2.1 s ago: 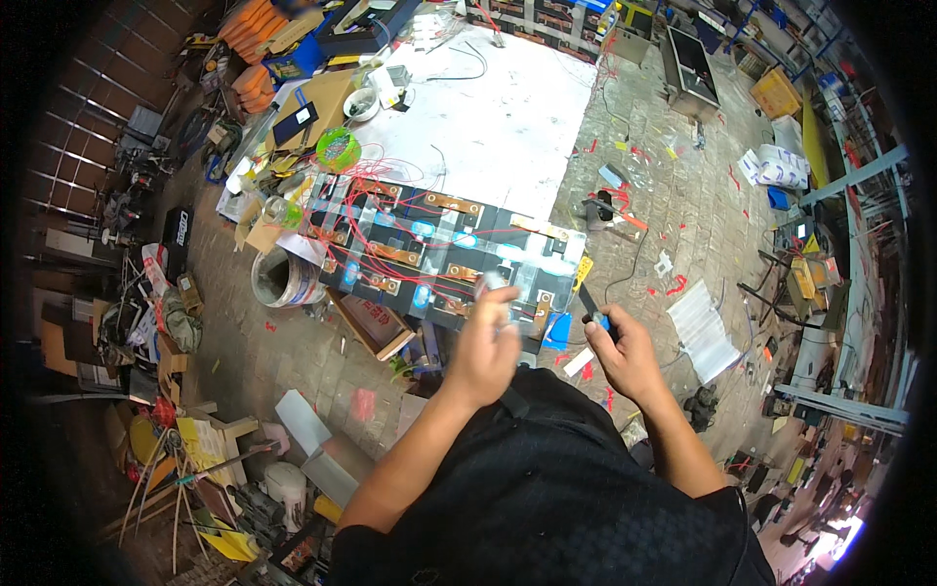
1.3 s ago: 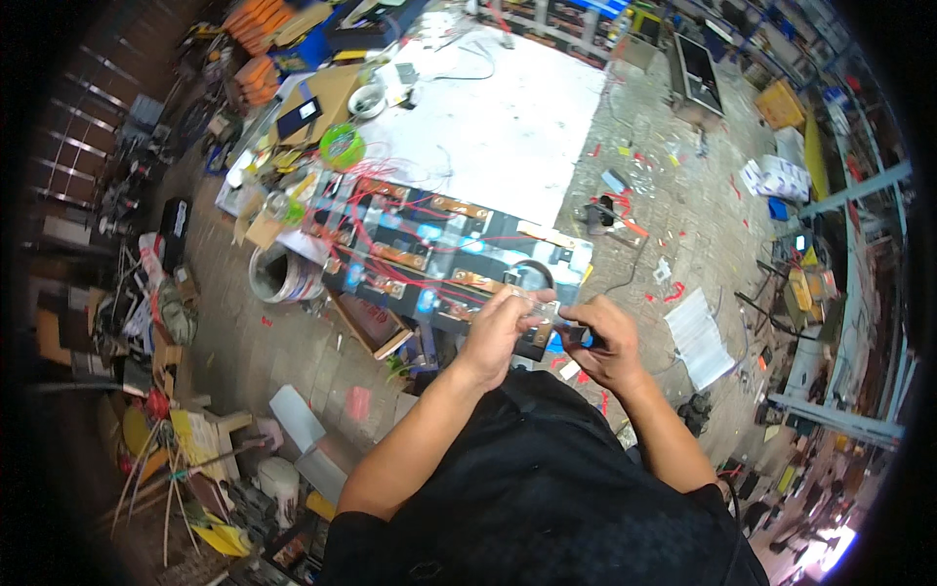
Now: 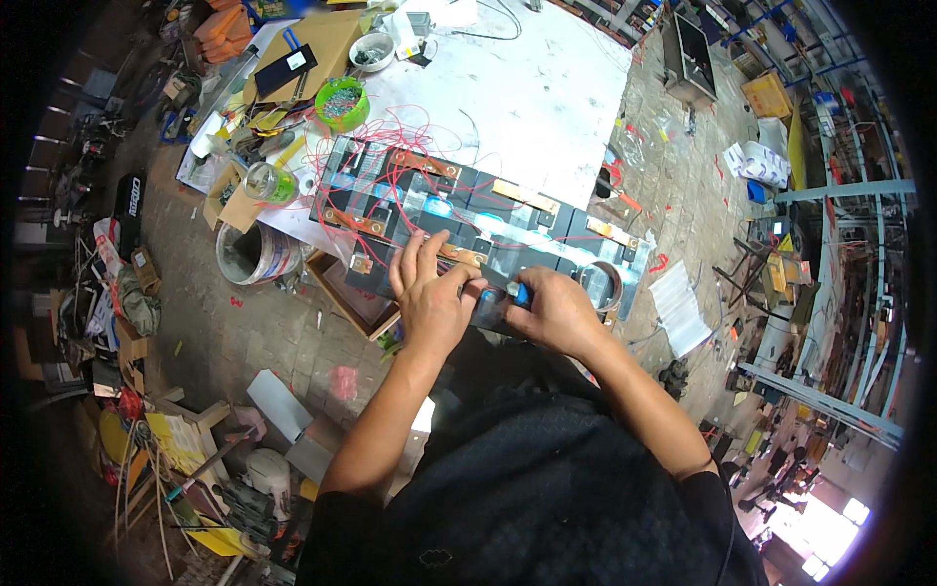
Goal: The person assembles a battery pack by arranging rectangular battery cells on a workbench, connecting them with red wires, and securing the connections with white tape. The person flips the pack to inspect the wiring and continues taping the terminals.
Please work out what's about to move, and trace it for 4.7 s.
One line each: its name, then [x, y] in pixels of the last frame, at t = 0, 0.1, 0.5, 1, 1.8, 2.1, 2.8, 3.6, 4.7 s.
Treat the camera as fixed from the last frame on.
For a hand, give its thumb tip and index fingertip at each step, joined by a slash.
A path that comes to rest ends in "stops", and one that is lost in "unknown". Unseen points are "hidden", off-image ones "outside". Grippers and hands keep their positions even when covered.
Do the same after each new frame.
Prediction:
blue-handled utility knife: [514, 290] [512, 285] [523, 282] [511, 274] [505, 265] [505, 266] [649, 334] [683, 346] [693, 349]
left hand: [476, 286]/[470, 276] [476, 286]/[471, 278] [481, 291]/[489, 291] [477, 288]/[480, 289] [476, 288]/[481, 286] [479, 295]/[485, 293] [482, 294]/[477, 279] [473, 291]/[434, 237] [469, 302]/[489, 260]
right hand: [511, 312]/[521, 292] [508, 304]/[521, 287] [512, 302]/[526, 287] [504, 289]/[520, 276] [502, 285]/[516, 266] [505, 285]/[517, 265] [614, 329]/[630, 314] [656, 343]/[672, 335] [670, 347]/[682, 343]

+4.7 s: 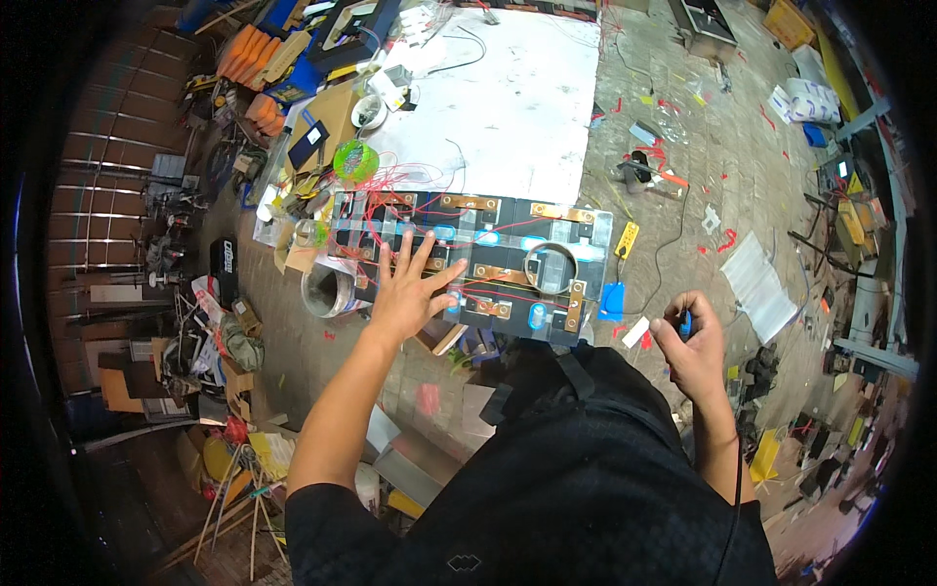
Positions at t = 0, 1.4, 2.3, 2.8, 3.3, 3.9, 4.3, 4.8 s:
blue-handled utility knife: [685, 324] [487, 294] [479, 291] [478, 290] [477, 292] [470, 293] [469, 294] [461, 299]
left hand: [454, 304]/[464, 265] [398, 274]/[405, 261] [375, 278]/[368, 270] [357, 270]/[356, 263] [365, 286]/[366, 264] [398, 287]/[385, 285] [394, 282]/[395, 257] [396, 285]/[396, 268]
right hand: [652, 325]/[670, 318] [482, 312]/[489, 291] [482, 311]/[484, 288] [478, 308]/[484, 291] [475, 307]/[484, 292] [465, 305]/[474, 293] [463, 306]/[471, 292] [457, 310]/[463, 293]

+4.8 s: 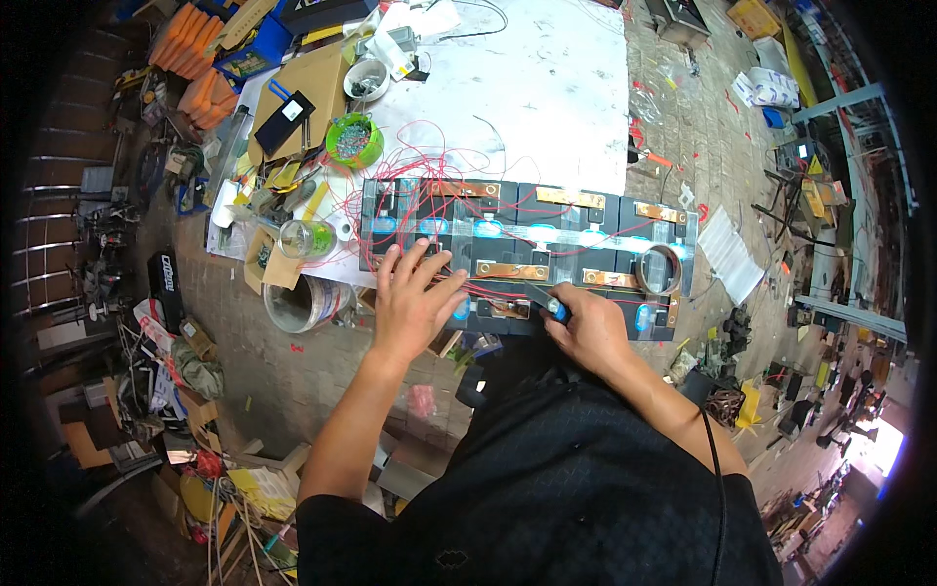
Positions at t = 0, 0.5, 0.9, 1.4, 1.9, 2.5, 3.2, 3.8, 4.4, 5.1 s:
roll of white tape: [659, 270] [659, 270] [659, 270] [659, 270] [665, 266] [673, 357] [613, 368] [603, 390] [426, 443] [462, 382]
blue-handled utility knife: [553, 306] [574, 323] [689, 426] [745, 346] [664, 294] [712, 338] [663, 350] [643, 363] [495, 420] [525, 381]
left hand: [459, 297]/[462, 276] [455, 297]/[452, 284] [447, 298]/[443, 285] [463, 303]/[460, 278] [621, 327]/[621, 300] [655, 349]/[656, 337] [599, 353]/[591, 349] [592, 393]/[589, 365] [411, 431]/[429, 424] [441, 367]/[450, 347]
right hand: [551, 320]/[554, 299] [563, 338]/[567, 314] [666, 444]/[667, 437] [724, 330]/[721, 326] [660, 306]/[660, 284] [687, 362]/[690, 354] [642, 379]/[636, 373] [619, 387]/[612, 377] [460, 434]/[471, 434] [487, 393]/[492, 386]

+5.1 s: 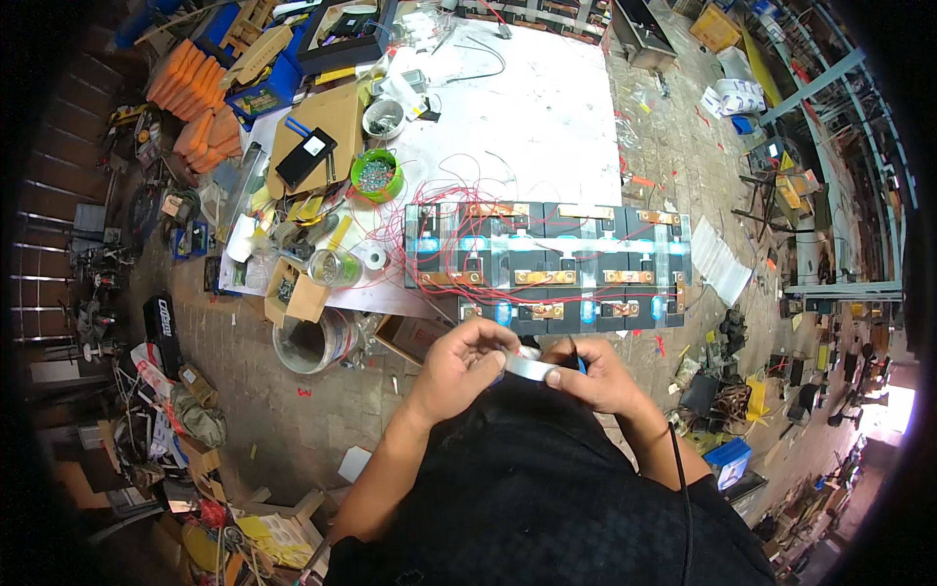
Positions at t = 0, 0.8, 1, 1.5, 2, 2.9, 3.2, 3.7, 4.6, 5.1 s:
roll of white tape: [529, 366] [496, 367] [503, 364] [519, 347] [514, 355] [487, 358] [487, 356] [494, 341] [506, 360] [507, 372]
blue-handled utility knife: [578, 362] [522, 413] [526, 409] [541, 394] [535, 400] [515, 400] [513, 393] [519, 385] [528, 379] [526, 380]
left hand: [504, 360]/[509, 341] [469, 381]/[466, 363] [473, 376]/[472, 365] [489, 364]/[484, 353] [485, 373]/[479, 361] [458, 365]/[448, 356] [458, 364]/[448, 354] [460, 358]/[455, 343] [481, 354]/[472, 348] [488, 276]/[478, 275]
right hand: [547, 377]/[548, 374] [493, 405]/[502, 396] [499, 404]/[508, 394] [515, 388]/[523, 382] [511, 400]/[518, 386] [492, 404]/[497, 387] [490, 400]/[499, 382] [496, 389]/[499, 371] [502, 378]/[507, 387] [505, 378]/[501, 394]

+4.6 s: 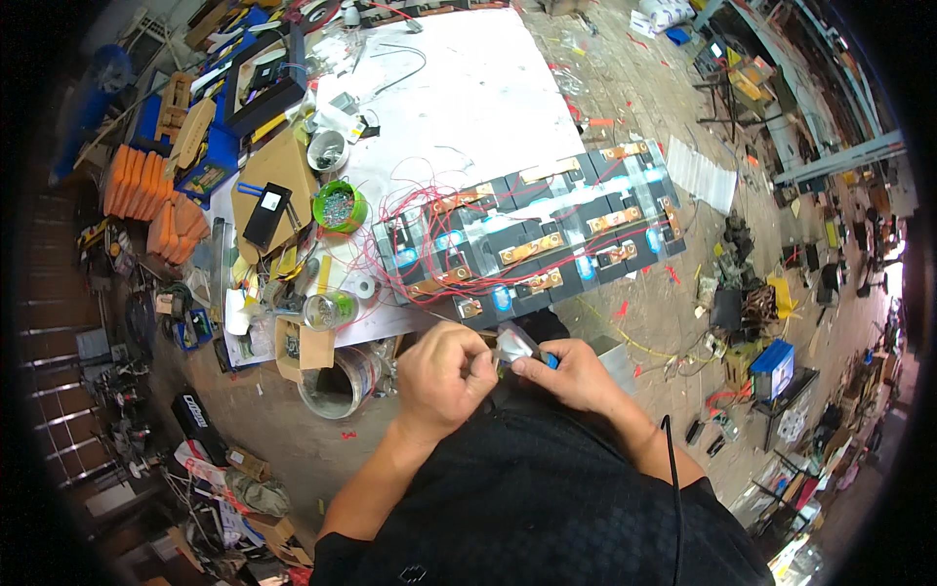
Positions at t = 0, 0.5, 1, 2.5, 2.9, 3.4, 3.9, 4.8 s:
blue-handled utility knife: [545, 357] [544, 359] [533, 350] [520, 341] [520, 340] [519, 340] [525, 343] [529, 343]
left hand: [486, 352]/[475, 349] [470, 271]/[461, 273] [480, 255]/[471, 254] [476, 289]/[478, 274] [476, 293]/[477, 283] [475, 292]/[474, 286] [478, 291]/[473, 287] [483, 298]/[481, 292]
right hand: [519, 365]/[527, 372] [522, 364]/[525, 380] [510, 356]/[512, 369] [495, 350]/[494, 356] [494, 349]/[494, 356] [494, 347]/[494, 358] [501, 352]/[501, 360] [505, 352]/[505, 366]

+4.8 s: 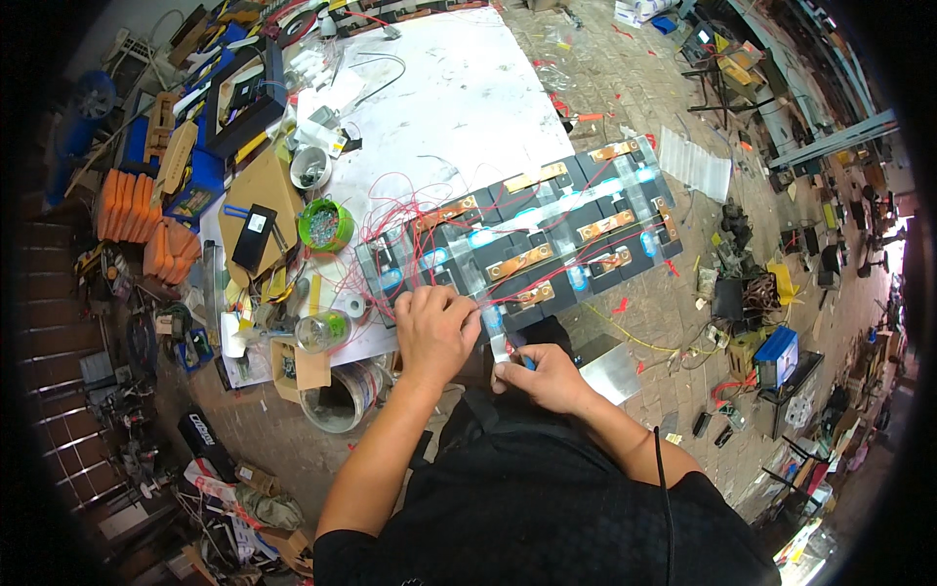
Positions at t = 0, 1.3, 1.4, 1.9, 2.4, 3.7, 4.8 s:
left hand: [473, 315]/[470, 309] [469, 303]/[464, 301] [470, 303]/[468, 301] [475, 320]/[474, 304] [481, 329]/[485, 297] [478, 346]/[485, 309] [493, 362]/[495, 346]

